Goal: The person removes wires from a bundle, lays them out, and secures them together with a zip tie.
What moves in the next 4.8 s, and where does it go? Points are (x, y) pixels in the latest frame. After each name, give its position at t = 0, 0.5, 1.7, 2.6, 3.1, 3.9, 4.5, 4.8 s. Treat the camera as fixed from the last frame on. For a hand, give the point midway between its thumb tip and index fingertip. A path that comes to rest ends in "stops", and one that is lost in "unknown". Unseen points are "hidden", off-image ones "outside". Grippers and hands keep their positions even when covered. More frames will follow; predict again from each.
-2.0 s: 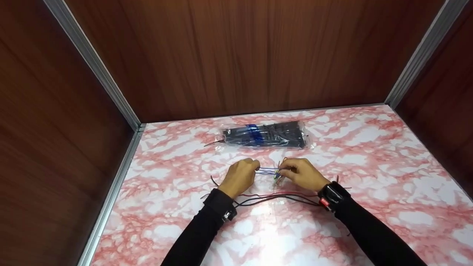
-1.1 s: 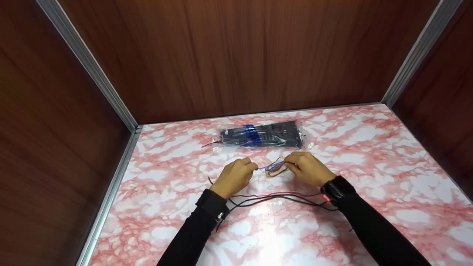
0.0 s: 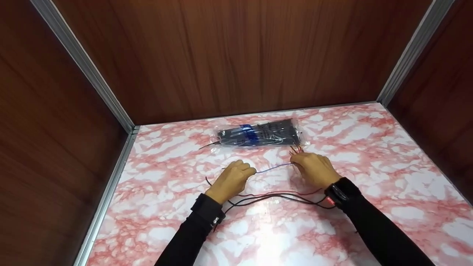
blue wire: (275, 167) (274, 168) (267, 165) (271, 163) (272, 162) (260, 169) (267, 183) (269, 189)
red wire: (296, 151) (293, 152) hidden hidden hidden (340, 150) stops
yellow-green wire: (296, 153) (291, 157) hidden hidden hidden (338, 153) stops
left hand: (254, 171) (256, 173) (246, 173) (238, 170) (232, 170) (220, 174) (220, 188) (223, 190)
right hand: (297, 164) (291, 163) (293, 155) (315, 156) (329, 153) (302, 177) (317, 184) (320, 192)

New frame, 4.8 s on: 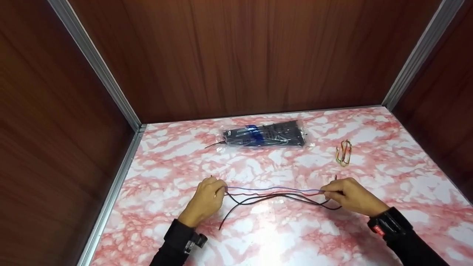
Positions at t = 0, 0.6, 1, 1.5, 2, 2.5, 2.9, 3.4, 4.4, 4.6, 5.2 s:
blue wire: (274, 188) (285, 186) (281, 184) (280, 182) (278, 191) (280, 195) (281, 204) (285, 204) (280, 211) (280, 211) (279, 198)
left hand: (228, 188) (241, 193) (233, 187) (224, 196) (223, 197) (218, 203) (224, 204) (242, 198) (234, 196) (234, 197) (230, 196)
right hand: (325, 192) (338, 190) (333, 187) (336, 188) (341, 197) (346, 192) (347, 196) (346, 197) (322, 196) (321, 201) (327, 189)

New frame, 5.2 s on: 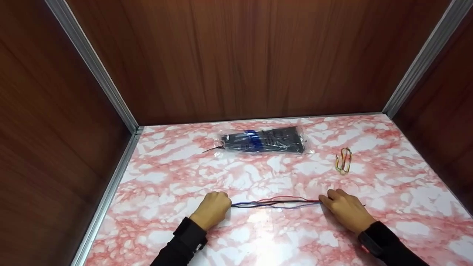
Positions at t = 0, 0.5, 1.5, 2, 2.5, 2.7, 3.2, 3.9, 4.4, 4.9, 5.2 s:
red wire: (345, 160) (345, 160) (343, 158) (295, 166) (266, 174) (268, 172) (288, 174) (283, 182) (284, 193) (286, 192) (275, 200)
yellow-green wire: (343, 163) (343, 163) (338, 162) (291, 169) (263, 177) (257, 176) (232, 177) (224, 170) (217, 177) stops
left hand: (227, 204) (229, 203) (237, 198) (257, 190) (263, 189) (251, 187) (223, 182) (233, 176) (277, 195) (244, 187) (241, 188)
right hand: (326, 199) (326, 195) (340, 167) (296, 179) (271, 192) (279, 189) (308, 180) (304, 187) (297, 193) (323, 186) (310, 187)

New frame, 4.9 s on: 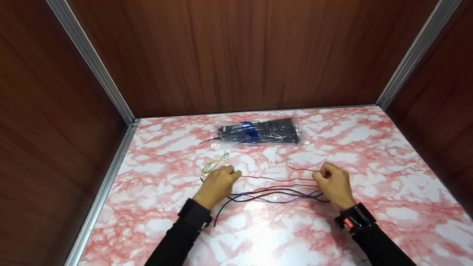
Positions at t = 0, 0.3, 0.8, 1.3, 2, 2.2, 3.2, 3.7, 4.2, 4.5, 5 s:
red wire: (281, 180) (270, 187) (271, 187) (263, 188) (274, 178) (275, 180) (275, 190) stops
left hand: (240, 175) (238, 177) (244, 184) (227, 177) (236, 182) (235, 184) (227, 200) (220, 194) (217, 195) (217, 194) (221, 194)
right hand: (318, 174) (304, 175) (302, 187) (303, 198) (323, 182) (324, 183) (328, 186) (328, 197) (331, 195) (334, 197) (335, 191)

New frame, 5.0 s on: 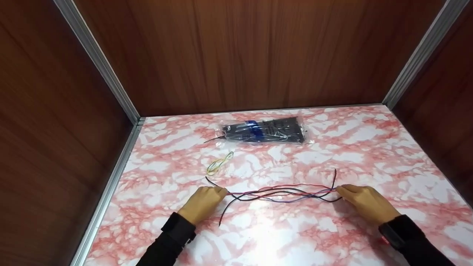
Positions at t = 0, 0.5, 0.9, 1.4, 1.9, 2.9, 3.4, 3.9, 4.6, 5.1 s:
red wire: (279, 191) (280, 200) (280, 201) (281, 204) (278, 205) stops
yellow-green wire: (219, 163) (219, 163) (219, 163) (219, 163) (219, 163) (229, 162) (246, 166) (272, 182) (272, 180) (271, 185)
left hand: (226, 193) (224, 194) (220, 196) (226, 194) (239, 193) (224, 166) (239, 169) (263, 176) (259, 174) (243, 181)
right hand: (341, 191) (346, 192) (345, 195) (344, 191) (318, 190) (310, 188) (293, 182) (279, 180) (286, 180) (302, 182)

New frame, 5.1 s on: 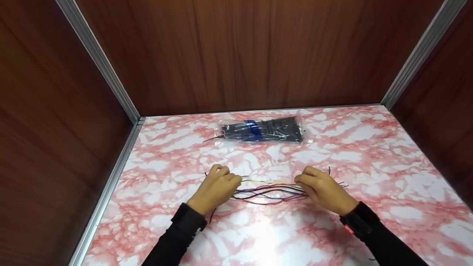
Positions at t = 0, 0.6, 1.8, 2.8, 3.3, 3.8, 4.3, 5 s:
yellow-green wire: (268, 182) (273, 182) (277, 180) (278, 173) (282, 186) (274, 189) (280, 196) (275, 199)
left hand: (242, 179) (243, 181) (251, 186) (256, 168) (257, 194) (232, 178) (249, 199) (235, 196)
right hand: (299, 180) (313, 196) (318, 191) (318, 193) (324, 188) (322, 190) (332, 189) (324, 189)

